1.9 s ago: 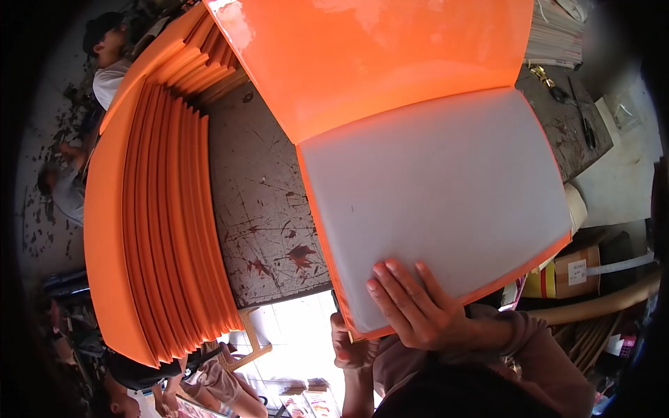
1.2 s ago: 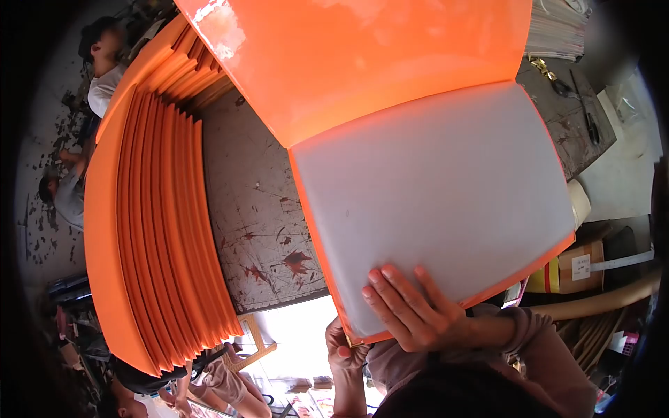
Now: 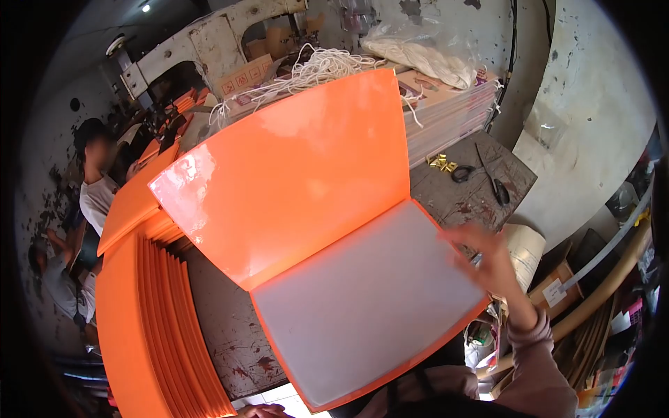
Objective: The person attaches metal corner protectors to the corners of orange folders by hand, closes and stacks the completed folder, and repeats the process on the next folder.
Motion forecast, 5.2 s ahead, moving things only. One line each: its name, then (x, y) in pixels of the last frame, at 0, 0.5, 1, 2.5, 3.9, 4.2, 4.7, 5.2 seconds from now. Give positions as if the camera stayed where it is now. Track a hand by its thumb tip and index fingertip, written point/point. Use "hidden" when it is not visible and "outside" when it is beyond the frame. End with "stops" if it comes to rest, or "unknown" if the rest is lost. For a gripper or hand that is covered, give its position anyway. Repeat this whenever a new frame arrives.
orange folder with clear sleeves: (329, 240) (329, 240) (322, 246) (311, 256) (312, 254) (314, 250) (306, 250) (315, 247)
gold metal corner protector: hidden (434, 164) (413, 154) (150, 185) (157, 183) (158, 185) (159, 180) (157, 192)
left hand: (253, 411)/(266, 414) (228, 380)/(239, 379) (141, 198)/(153, 189) (159, 194)/(166, 189) (162, 192)/(172, 185) (159, 195)/(170, 187) (151, 184)/(155, 173) (148, 195)/(153, 189)
right hand: (450, 256)/(444, 235) (445, 169)/(440, 164) (419, 162)/(414, 155) (155, 178)/(145, 175) (161, 180)/(158, 169) (169, 177)/(160, 173) (189, 165)/(185, 158) (198, 167)/(203, 162)

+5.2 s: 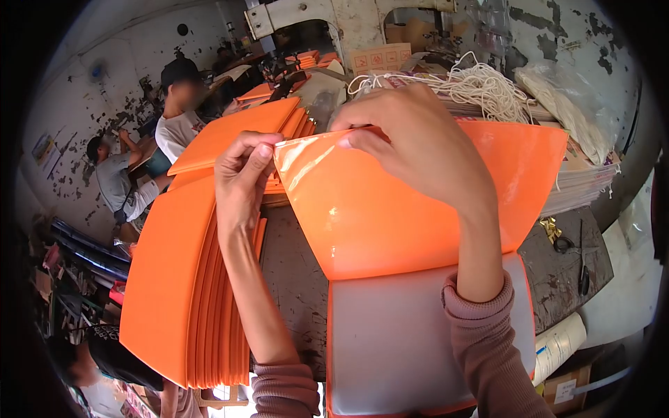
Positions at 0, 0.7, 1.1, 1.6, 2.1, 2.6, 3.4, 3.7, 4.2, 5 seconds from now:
orange folder with clear sleeves: (418, 265) (421, 267) (426, 263) (419, 261) (424, 261) (422, 263) (431, 263) (432, 263) (432, 267) (426, 270)
left hand: (265, 144)/(274, 140) (299, 143)/(300, 128) (290, 143)/(281, 151) (298, 141)/(294, 133) (286, 147)/(275, 140) (288, 147)/(280, 131) (258, 137)/(270, 140) (261, 135)/(275, 144) (249, 140)/(272, 134) (267, 145)/(269, 151)
right hand: (351, 140)/(357, 136) (344, 131)/(353, 128) (338, 135)/(349, 133) (343, 132)/(357, 135) (329, 144)/(356, 141) (330, 138)/(353, 134) (324, 142)/(352, 141) (320, 139)/(343, 138) (320, 144)/(351, 141) (317, 147)/(343, 146)

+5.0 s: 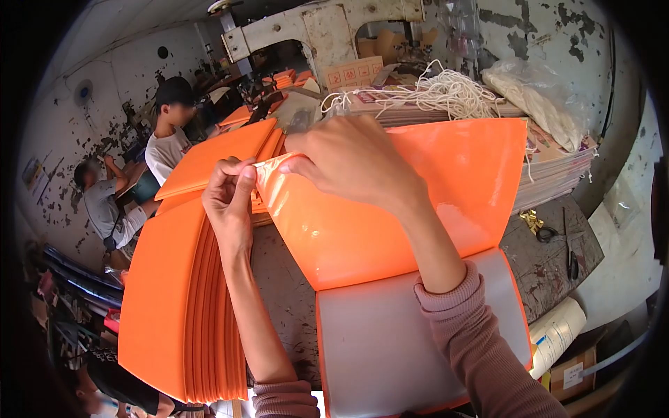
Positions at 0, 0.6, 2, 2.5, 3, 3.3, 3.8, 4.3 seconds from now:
orange folder with clear sleeves: (403, 270) (405, 277) (423, 349) (424, 347) (425, 349) (425, 346) stops
gold metal corner protector: (257, 166) (260, 158) outside outside stops
left hand: (247, 166)/(249, 171) (226, 152)/(272, 146) outside/(340, 398) outside/(329, 405) outside/(327, 405) outside/(322, 413) stops
right hand: (291, 165)/(316, 162) (417, 109)/(408, 66) (549, 318)/(543, 311) (535, 337)/(523, 344) (533, 339)/(529, 326) (529, 340)/(529, 318) (527, 345)/(526, 319) (525, 344)/(525, 319)

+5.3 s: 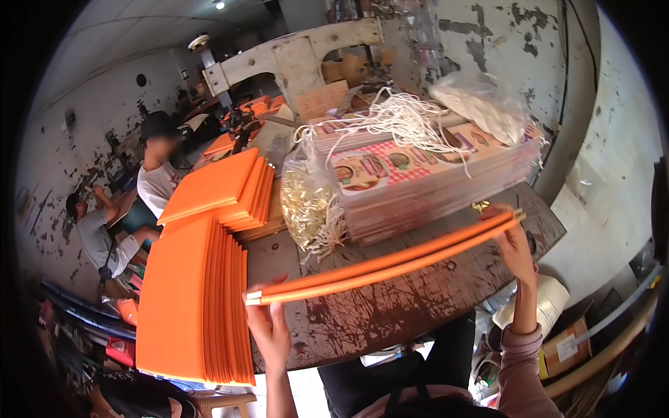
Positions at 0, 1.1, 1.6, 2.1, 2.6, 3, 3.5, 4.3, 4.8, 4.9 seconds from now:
orange folder with clear sleeves: (389, 261) (369, 214) (373, 217) (378, 222) (363, 204) (281, 166) (209, 167) (209, 188) stops
gold metal corner protector: (253, 296) (260, 193) (259, 203) (258, 213) (258, 150) hidden hidden hidden hidden hidden
left hand: (276, 296)/(268, 286) (306, 248)/(294, 237) (313, 255)/(275, 237) (312, 253)/(275, 238) (230, 254)/(264, 231) (261, 246)/(270, 238) (270, 243)/(274, 233) (277, 245)/(284, 238) (208, 371)/(177, 347) (210, 371)/(180, 350)
right hand: (491, 231)/(486, 212) (444, 210)/(446, 181) (444, 215)/(447, 189) (445, 222)/(446, 209) (446, 209)/(441, 198) (357, 164)/(349, 161) (230, 147)/(233, 149) (231, 205)/(242, 195) (431, 327)/(428, 322) (437, 323)/(435, 320)

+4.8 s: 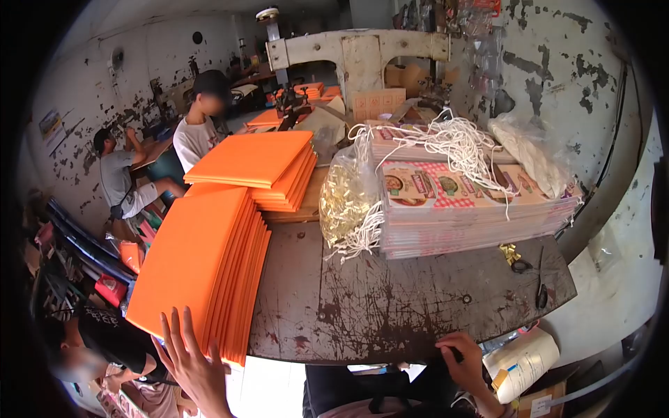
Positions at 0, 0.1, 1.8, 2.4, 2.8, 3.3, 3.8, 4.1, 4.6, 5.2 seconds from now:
orange folder with clear sleeves: (188, 261) (188, 261) hidden (412, 230) (400, 226) (402, 225) (401, 222) (400, 223) (404, 237) (396, 271)

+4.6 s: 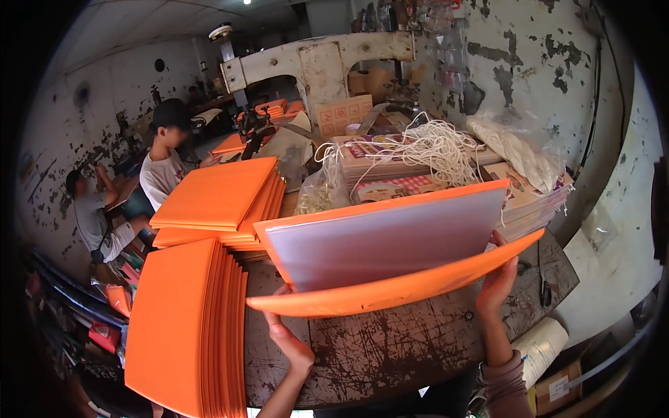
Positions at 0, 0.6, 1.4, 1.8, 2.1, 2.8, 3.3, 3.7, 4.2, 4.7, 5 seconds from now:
orange folder with clear sleeves: (392, 266) (389, 302) (395, 300) (391, 302) (397, 297) (396, 301) (391, 297) (391, 304) (403, 301) stops
gold metal corner protector: hidden hidden hidden hidden hidden hidden hidden hidden hidden (506, 257) (514, 238)
left hand: (276, 324)/(288, 301) (260, 304)/(274, 279) (282, 299)/(295, 296) (288, 298)/(309, 309) (270, 297)/(304, 306) (284, 298)/(301, 304) (280, 299)/(299, 304) (276, 298)/(296, 306) (254, 300)/(270, 310) (241, 301)/(257, 306) (206, 289)/(225, 291)
right hand: (514, 256)/(497, 235) (504, 285)/(492, 260) (471, 352)/(477, 308) (477, 344)/(478, 307) (532, 277)/(529, 249) (502, 268)/(495, 223) (455, 287)/(452, 254) (463, 336)/(451, 316) (517, 274)/(518, 267) (507, 269)/(509, 265) (516, 240)/(519, 236)

